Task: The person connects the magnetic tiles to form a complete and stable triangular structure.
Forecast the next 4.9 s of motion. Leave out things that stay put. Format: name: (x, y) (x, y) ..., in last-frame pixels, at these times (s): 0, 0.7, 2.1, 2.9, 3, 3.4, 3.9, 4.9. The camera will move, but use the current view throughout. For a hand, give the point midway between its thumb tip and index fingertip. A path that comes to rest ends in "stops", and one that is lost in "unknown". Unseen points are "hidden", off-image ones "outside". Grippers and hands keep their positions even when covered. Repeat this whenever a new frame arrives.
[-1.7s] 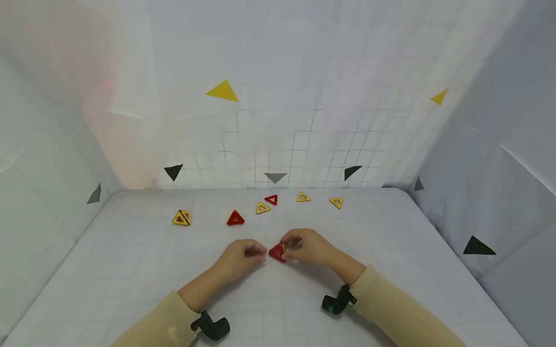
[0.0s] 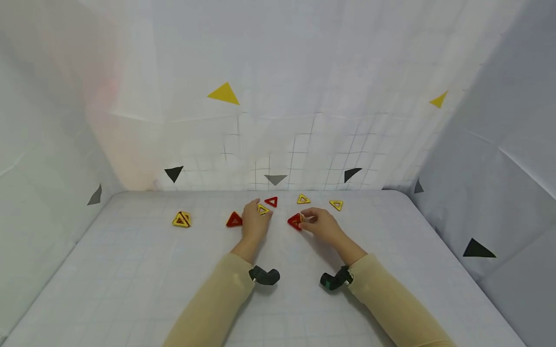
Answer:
yellow triangular magnetic tile: (262, 209) (264, 209) (266, 226) (258, 244) (259, 247) (259, 251) (265, 261) (276, 264)
yellow triangular magnetic tile: (337, 204) hidden (336, 206) (327, 228) (325, 230) (314, 243) (298, 255) (288, 264)
left hand: (271, 205) (271, 209) (275, 227) (268, 246) (269, 248) (268, 253) (271, 263) (280, 267)
right hand: (306, 219) (330, 204) (342, 208) (331, 232) (328, 234) (317, 247) (299, 259) (294, 266)

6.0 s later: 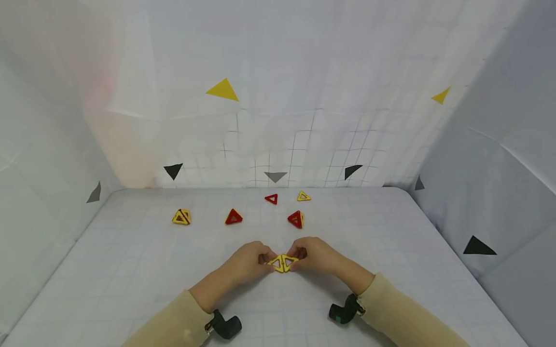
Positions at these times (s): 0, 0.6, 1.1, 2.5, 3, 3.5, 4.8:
red triangular magnetic tile: (272, 199) (272, 199) (272, 199) (272, 199) (272, 199) (271, 200) (271, 223)
left hand: (281, 266) (282, 266) (281, 265) (277, 202) (277, 199) (278, 201) (279, 225)

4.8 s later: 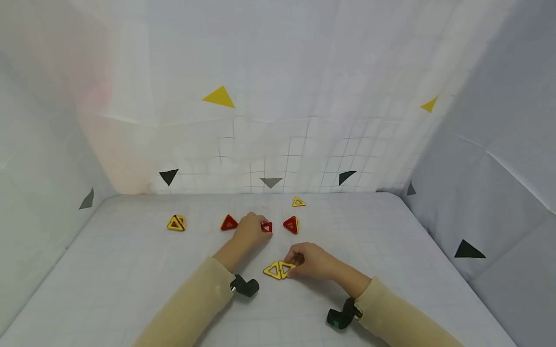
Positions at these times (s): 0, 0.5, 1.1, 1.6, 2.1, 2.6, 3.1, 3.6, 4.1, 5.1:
yellow triangular magnetic tile: (274, 271) (273, 270) (273, 270) (272, 268) (271, 265) (270, 264) (269, 264) stops
yellow triangular magnetic tile: (286, 269) (285, 269) (285, 269) (284, 267) (282, 266) (281, 266) (280, 266) (281, 265) (279, 263) (273, 261)
red triangular magnetic tile: (267, 227) (256, 246) (251, 267) (252, 274) (256, 272) (258, 270) (260, 269) (260, 267) (261, 263) (264, 261)
left hand: (275, 230) (265, 249) (259, 270) (260, 278) (263, 275) (264, 272) (265, 273) (266, 270) (268, 265) (269, 261)
right hand: (292, 270) (292, 270) (292, 270) (290, 269) (289, 268) (288, 268) (287, 268) (287, 268) (285, 266) (279, 260)

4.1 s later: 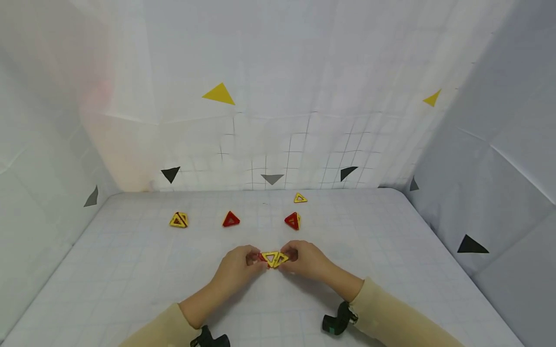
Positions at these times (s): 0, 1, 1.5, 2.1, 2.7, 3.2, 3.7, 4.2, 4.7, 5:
yellow triangular magnetic tile: (281, 259) (274, 257) (271, 257) (269, 257) hidden hidden hidden hidden hidden hidden
left hand: (269, 261) (271, 257) (270, 255) (271, 255) (271, 254) (272, 253) (273, 252) (276, 253) stops
right hand: (286, 262) (280, 257) (278, 255) (278, 256) (280, 257) (283, 259) (299, 230) (310, 205) (306, 198) (303, 198)

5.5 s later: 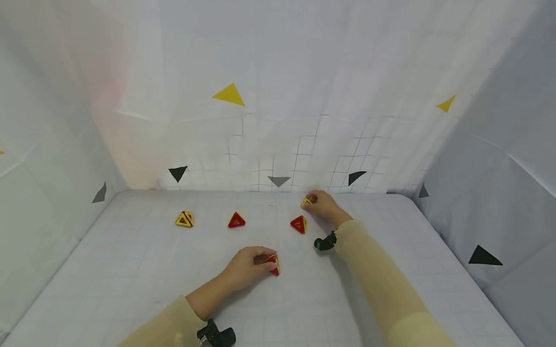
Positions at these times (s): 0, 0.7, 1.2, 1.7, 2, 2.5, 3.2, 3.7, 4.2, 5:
yellow triangular magnetic tile: (307, 202) (317, 208) (319, 224) (313, 242) (305, 251) (293, 261) (288, 263) (286, 264) stops
right hand: (310, 203) (320, 208) (321, 224) (313, 243) (305, 252) (294, 262) (289, 265) stops

